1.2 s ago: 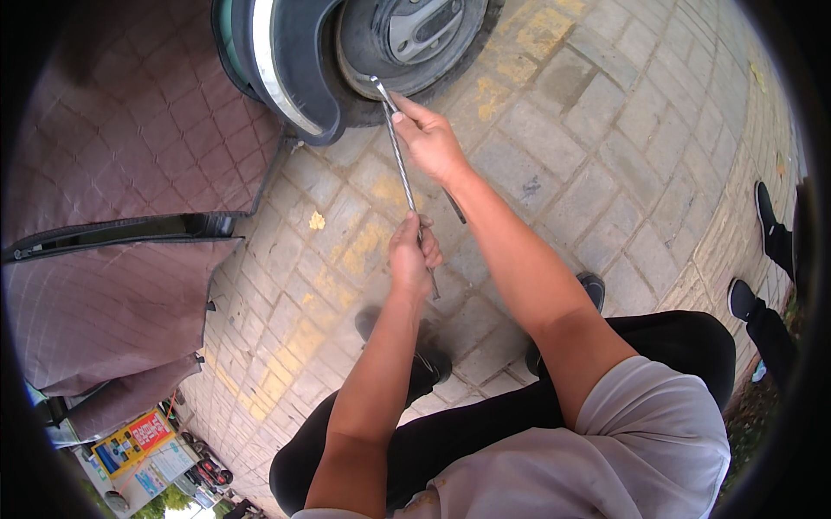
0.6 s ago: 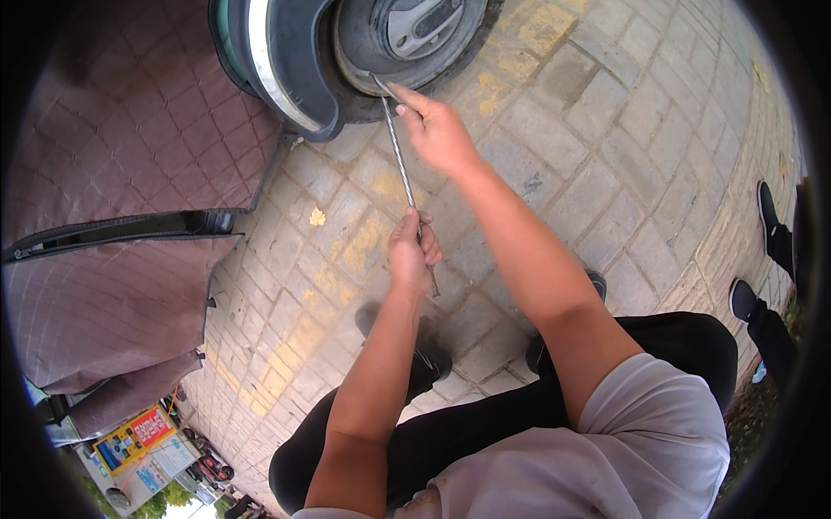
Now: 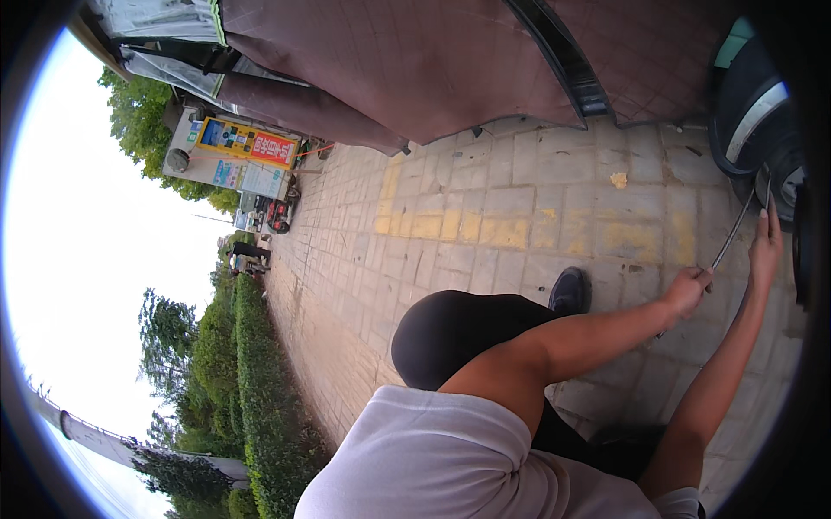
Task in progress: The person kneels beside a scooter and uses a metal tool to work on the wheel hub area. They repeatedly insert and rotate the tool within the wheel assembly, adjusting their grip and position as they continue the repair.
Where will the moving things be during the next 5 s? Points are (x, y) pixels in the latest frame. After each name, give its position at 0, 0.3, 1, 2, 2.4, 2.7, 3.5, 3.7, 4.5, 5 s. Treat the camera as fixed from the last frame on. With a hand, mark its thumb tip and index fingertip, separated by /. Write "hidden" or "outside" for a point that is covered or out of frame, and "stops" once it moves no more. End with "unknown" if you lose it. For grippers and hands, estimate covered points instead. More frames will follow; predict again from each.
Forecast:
long twisted steel pry bar: (718, 259) (709, 260) (711, 244) (713, 242) (712, 247) (710, 247) (714, 249) (712, 252) (710, 244) (709, 243)
short flat metal tire lever: (762, 240) (735, 278) (721, 236) (732, 247) (724, 231) (699, 209) (729, 245) (732, 252) (715, 229) (699, 209)
left hand: (711, 268)/(705, 290) (706, 263)/(702, 283) (712, 255)/(708, 273) (707, 260)/(707, 278) (707, 261)/(707, 279) (708, 259)/(707, 277) (711, 260)/(711, 281) (713, 261)/(712, 281) (706, 258)/(707, 274) (704, 259)/(705, 274)
right hand: (764, 212)/(768, 202) (751, 243)/(747, 235) (724, 231)/(710, 232) (739, 221)/(730, 245) (734, 215)/(718, 233) (724, 193)/(704, 203) (739, 218)/(728, 244) (741, 218)/(732, 245) (730, 206)/(712, 222) (713, 200)/(690, 206)

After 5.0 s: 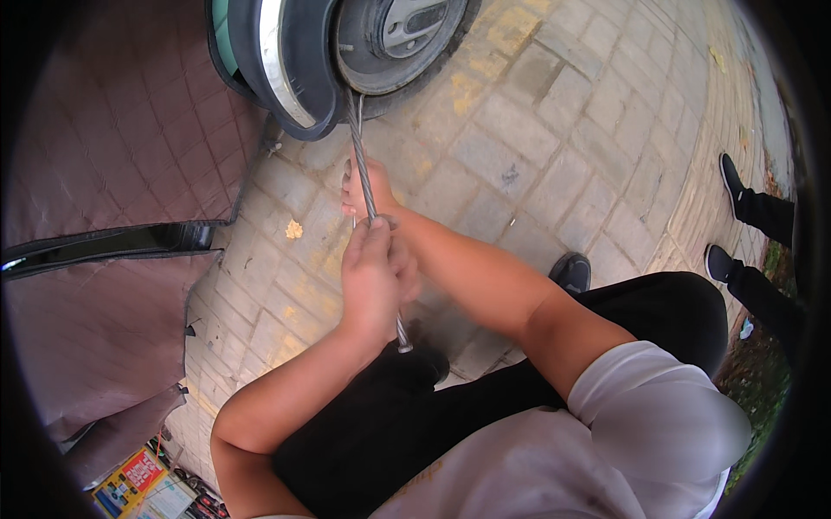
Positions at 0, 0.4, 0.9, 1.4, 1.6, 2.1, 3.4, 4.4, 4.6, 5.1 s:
short flat metal tire lever: (357, 169) (401, 175) (356, 169) (365, 162) (400, 165) (380, 166) (422, 149) (425, 157) (380, 163) (372, 159)
right hand: (358, 147)/(349, 177) (396, 165)/(393, 193) (363, 138)/(356, 170) (366, 143)/(360, 171) (387, 144)/(387, 173) (375, 142)/(376, 170) (399, 128)/(419, 152) (403, 134)/(410, 168) (376, 137)/(372, 165) (374, 135)/(367, 163)

